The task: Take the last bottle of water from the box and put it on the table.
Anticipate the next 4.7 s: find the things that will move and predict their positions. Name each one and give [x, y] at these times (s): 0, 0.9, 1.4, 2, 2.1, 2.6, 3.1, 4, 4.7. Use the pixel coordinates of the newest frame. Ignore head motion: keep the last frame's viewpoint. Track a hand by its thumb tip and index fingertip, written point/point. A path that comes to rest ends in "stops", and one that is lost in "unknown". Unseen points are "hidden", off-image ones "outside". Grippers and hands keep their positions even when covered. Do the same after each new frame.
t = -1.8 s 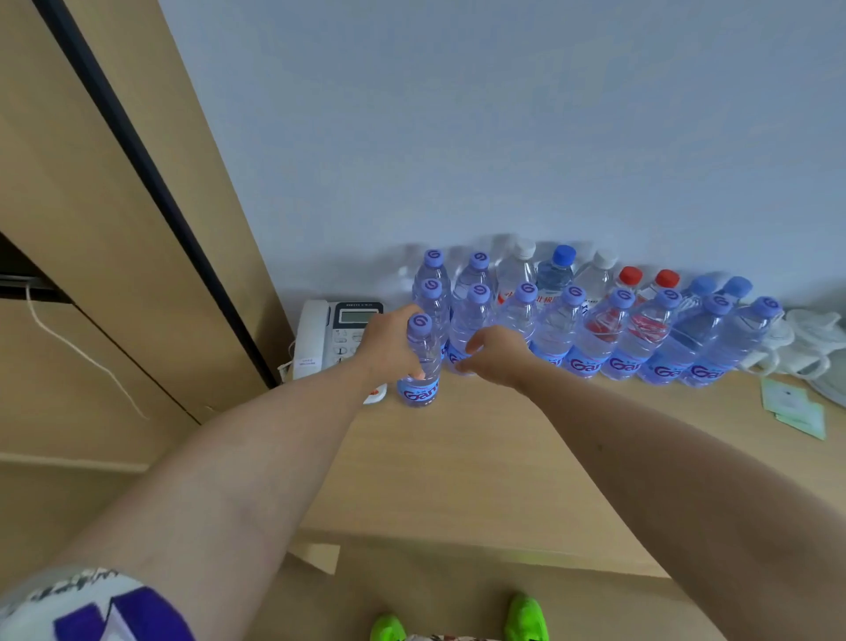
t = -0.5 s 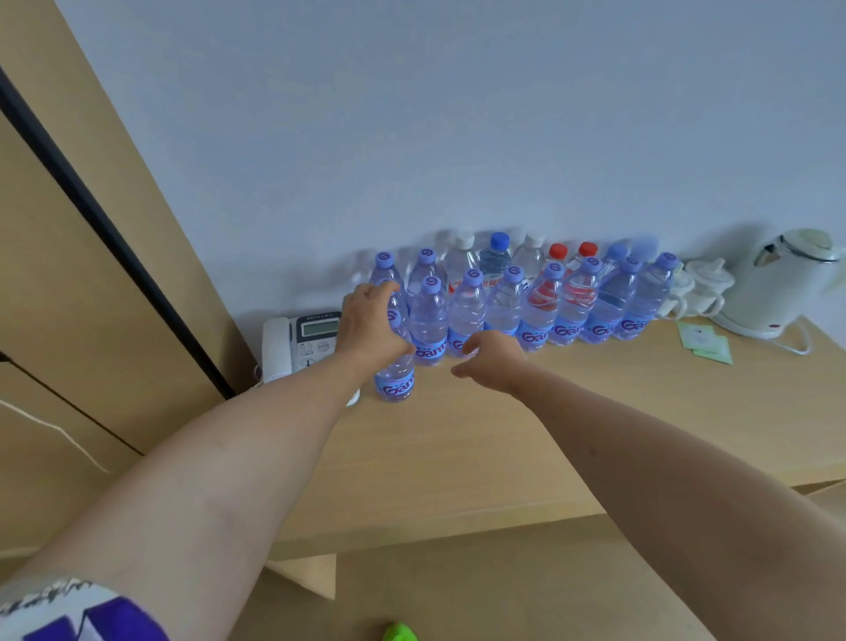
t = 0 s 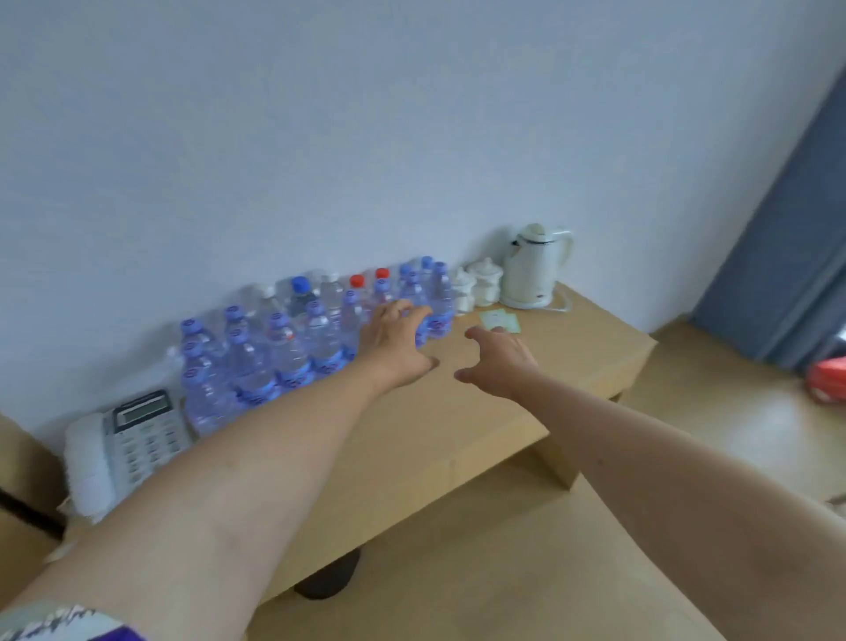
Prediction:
left hand: [438, 362]/[426, 311] outside outside unknown
right hand: [454, 373]/[466, 333] outside outside unknown

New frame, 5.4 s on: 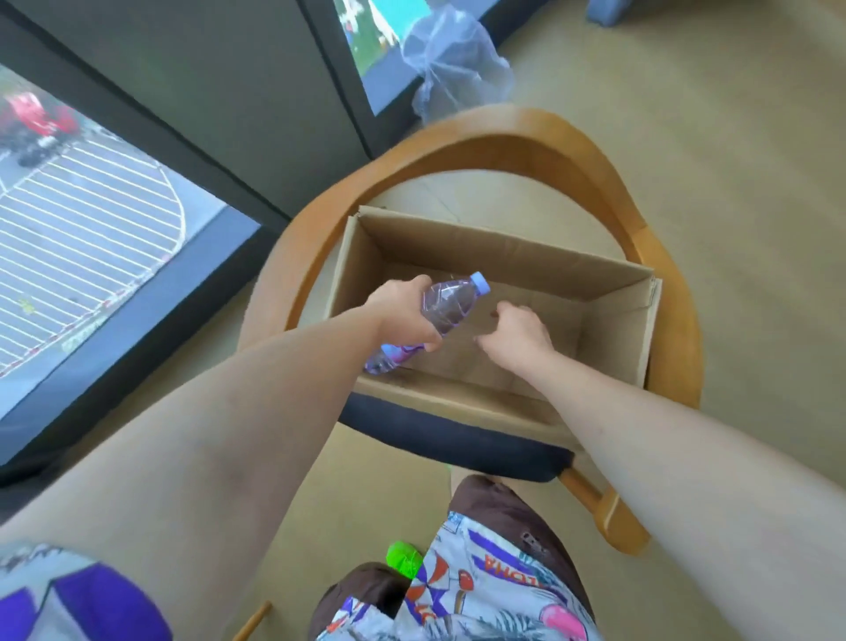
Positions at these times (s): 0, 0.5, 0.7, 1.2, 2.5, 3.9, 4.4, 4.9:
clear water bottle with purple cap: [426, 321] [185, 389] outside outside hidden hidden hidden hidden
left hand: [433, 346]/[424, 312] [237, 393]/[192, 348] [14, 599]/outside outside unknown
right hand: [478, 337]/[495, 318] [297, 332]/[320, 280] [118, 464]/[132, 379] outside outside unknown

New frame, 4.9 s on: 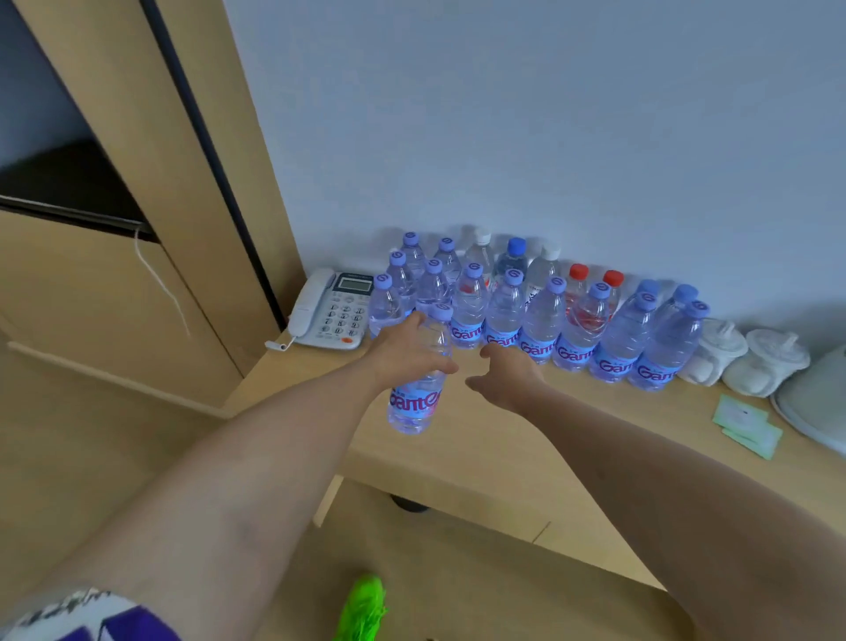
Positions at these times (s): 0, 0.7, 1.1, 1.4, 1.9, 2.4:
clear water bottle with purple cap: [422, 373] [420, 333] [418, 318] [415, 318] [412, 317] [408, 318]
left hand: [461, 366]/[434, 326] [434, 335]/[429, 311] [432, 306]/[416, 289] [433, 300]/[420, 286] [443, 297]/[426, 284] [460, 280]/[456, 266]
right hand: [470, 379]/[486, 355] [462, 341]/[476, 332] [462, 325]/[476, 319] [464, 327]/[479, 320] [462, 320]/[478, 314] [472, 303]/[489, 291]

